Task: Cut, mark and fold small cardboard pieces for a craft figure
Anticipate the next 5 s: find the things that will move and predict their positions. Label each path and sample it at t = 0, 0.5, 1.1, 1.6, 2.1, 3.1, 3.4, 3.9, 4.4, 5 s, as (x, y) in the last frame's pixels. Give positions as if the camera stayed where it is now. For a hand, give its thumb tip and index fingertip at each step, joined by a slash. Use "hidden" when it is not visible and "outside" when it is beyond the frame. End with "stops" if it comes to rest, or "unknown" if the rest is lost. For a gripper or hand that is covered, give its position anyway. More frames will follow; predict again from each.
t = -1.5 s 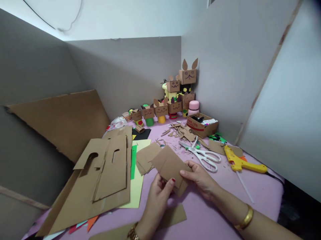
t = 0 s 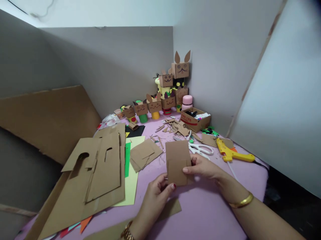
larger cardboard rectangle: (178, 162) (174, 167) (176, 163) (176, 167) (175, 167) (175, 168) (175, 168) (173, 171) (172, 169) (178, 173)
small cardboard square: (177, 172) (174, 179) (178, 174) (180, 178) (178, 179) (178, 178) (177, 183) (174, 185) (175, 181) (179, 181)
left hand: (176, 185)/(178, 178) (166, 175)/(169, 173) (169, 179)/(169, 173) (173, 184)/(174, 183) (173, 184)/(174, 183) (174, 182)/(174, 182) (173, 178)/(169, 181) (171, 176)/(172, 172) (173, 180)/(174, 173) (175, 186)/(179, 181)
right hand: (184, 174)/(175, 166) (183, 180)/(171, 169) (185, 176)/(176, 169) (186, 178)/(178, 172) (184, 178)/(178, 174) (184, 182)/(178, 177) (183, 181)/(172, 173) (181, 186)/(171, 179) (181, 184)/(173, 178) (186, 186)/(177, 184)

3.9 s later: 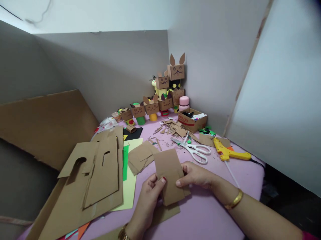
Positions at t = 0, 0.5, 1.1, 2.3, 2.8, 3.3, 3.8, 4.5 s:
larger cardboard rectangle: (171, 173) (170, 171) (176, 175) (154, 169) (159, 171) (163, 171) (163, 171) (160, 171)
small cardboard square: (172, 187) (173, 183) (177, 183) (157, 182) (161, 184) (164, 184) (164, 184) (161, 183)
blue patterned pencil: hidden hidden hidden (178, 167) (207, 146) (209, 177) (206, 177) (208, 171)
left hand: (168, 178)/(170, 174) (171, 182)/(172, 175) (173, 188)/(177, 182) (153, 175)/(153, 167) (159, 178)/(159, 169) (163, 179)/(163, 170) (164, 180)/(164, 170) (160, 177)/(160, 169)
right hand: (178, 188)/(169, 182) (179, 186)/(171, 180) (184, 188)/(175, 186) (178, 170)/(177, 170) (192, 153)/(193, 152) (184, 175)/(183, 176) (183, 175)/(180, 177) (186, 166)/(183, 168)

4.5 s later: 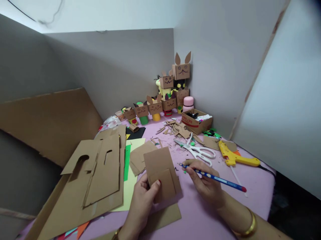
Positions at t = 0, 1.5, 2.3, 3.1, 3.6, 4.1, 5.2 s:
larger cardboard rectangle: (161, 173) (164, 180) (172, 158) (177, 168) (175, 167) (170, 165) (175, 170)
small cardboard square: (162, 185) (147, 172) (163, 171) (183, 178) (182, 180) (183, 177) (180, 179)
blue patterned pencil: (213, 177) (184, 160) (187, 170) (193, 171) (191, 158) (193, 154) (191, 164)
left hand: (162, 180)/(161, 171) (144, 171)/(144, 165) (169, 182)/(165, 175) (177, 182)/(176, 180) (176, 181)/(177, 183) (170, 177)/(173, 175) (174, 184)/(175, 182)
right hand: (189, 170)/(186, 172) (173, 179)/(172, 179) (174, 172)/(172, 171) (182, 184)/(176, 175) (182, 168)/(188, 169) (187, 165)/(189, 167) (187, 176)/(186, 171)

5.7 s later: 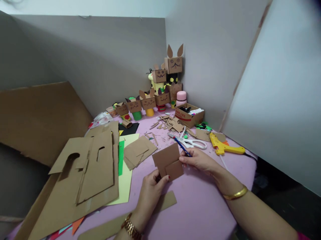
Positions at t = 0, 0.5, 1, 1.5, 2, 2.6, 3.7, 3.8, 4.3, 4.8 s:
larger cardboard rectangle: (168, 162) (167, 163) (167, 162) (170, 167) (174, 145) (160, 156) (164, 150) (166, 147) (158, 150) (169, 154)
small cardboard square: (174, 170) (174, 171) (172, 172) (165, 178) (149, 166) (169, 180) (166, 173) (166, 169) (162, 166) (170, 168)
blue patterned pencil: (184, 149) (183, 149) (183, 147) (191, 139) (198, 140) (183, 153) (181, 154) (183, 152) (177, 155) (180, 153)
left hand: (169, 176)/(170, 173) (169, 178)/(171, 178) (169, 177)/(172, 172) (163, 177)/(164, 177) (144, 164)/(140, 160) (162, 170)/(162, 166) (160, 171)/(158, 173) (160, 171)/(157, 176) (158, 169)/(158, 169) (164, 177)/(163, 168)
right hand: (177, 158)/(181, 161) (177, 160)/(179, 158) (177, 156)/(180, 160) (181, 148)/(181, 148) (187, 142)/(189, 140) (174, 154)/(172, 152) (171, 157)/(171, 158) (174, 153)/(173, 157) (170, 161)/(166, 163) (175, 164)/(171, 160)

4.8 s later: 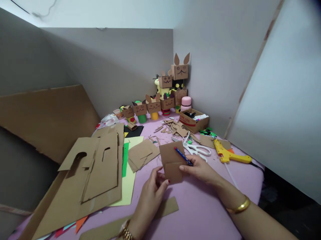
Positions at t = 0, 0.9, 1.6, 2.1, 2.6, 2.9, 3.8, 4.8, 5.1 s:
larger cardboard rectangle: (173, 158) (167, 161) (168, 162) (169, 161) (171, 163) stops
blue patterned pencil: (185, 157) (180, 160) (184, 161) (187, 151) (184, 161) (185, 162) stops
left hand: (168, 181)/(167, 171) (165, 177)/(168, 176) (165, 177)/(169, 174) (165, 178)/(169, 173) (165, 178)/(169, 177) (165, 178)/(169, 183) stops
right hand: (179, 168)/(175, 165) (178, 165)/(176, 168) (176, 166)/(176, 166) (178, 159)/(178, 158) (176, 165)/(175, 165) (176, 166)/(175, 166) (176, 166)/(173, 165) (180, 172)/(172, 165) (180, 171)/(172, 165)

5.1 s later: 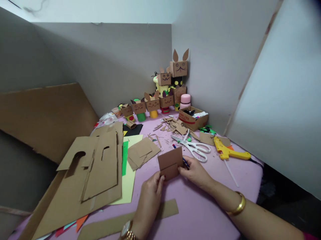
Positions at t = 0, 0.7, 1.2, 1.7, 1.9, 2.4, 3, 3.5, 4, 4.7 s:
small cardboard square: (170, 172) (170, 172) (170, 172) (168, 172) (168, 172) (168, 172) (168, 173) (168, 174) (172, 182) (169, 177)
left hand: (164, 175)/(168, 180) (165, 176)/(169, 173) (164, 175)/(169, 175) (162, 176)/(166, 177) (162, 176)/(166, 178) (163, 173)/(167, 179) (164, 175)/(167, 177) (164, 173)/(166, 180) (166, 172)/(173, 171) (168, 176)/(172, 171)
right hand: (180, 169)/(172, 163) (179, 169)/(175, 167) (180, 169)/(175, 167) (177, 171)/(173, 168) (175, 167)/(172, 167) (174, 167)/(171, 165) (180, 174)/(171, 168) (175, 171)/(174, 168) stops

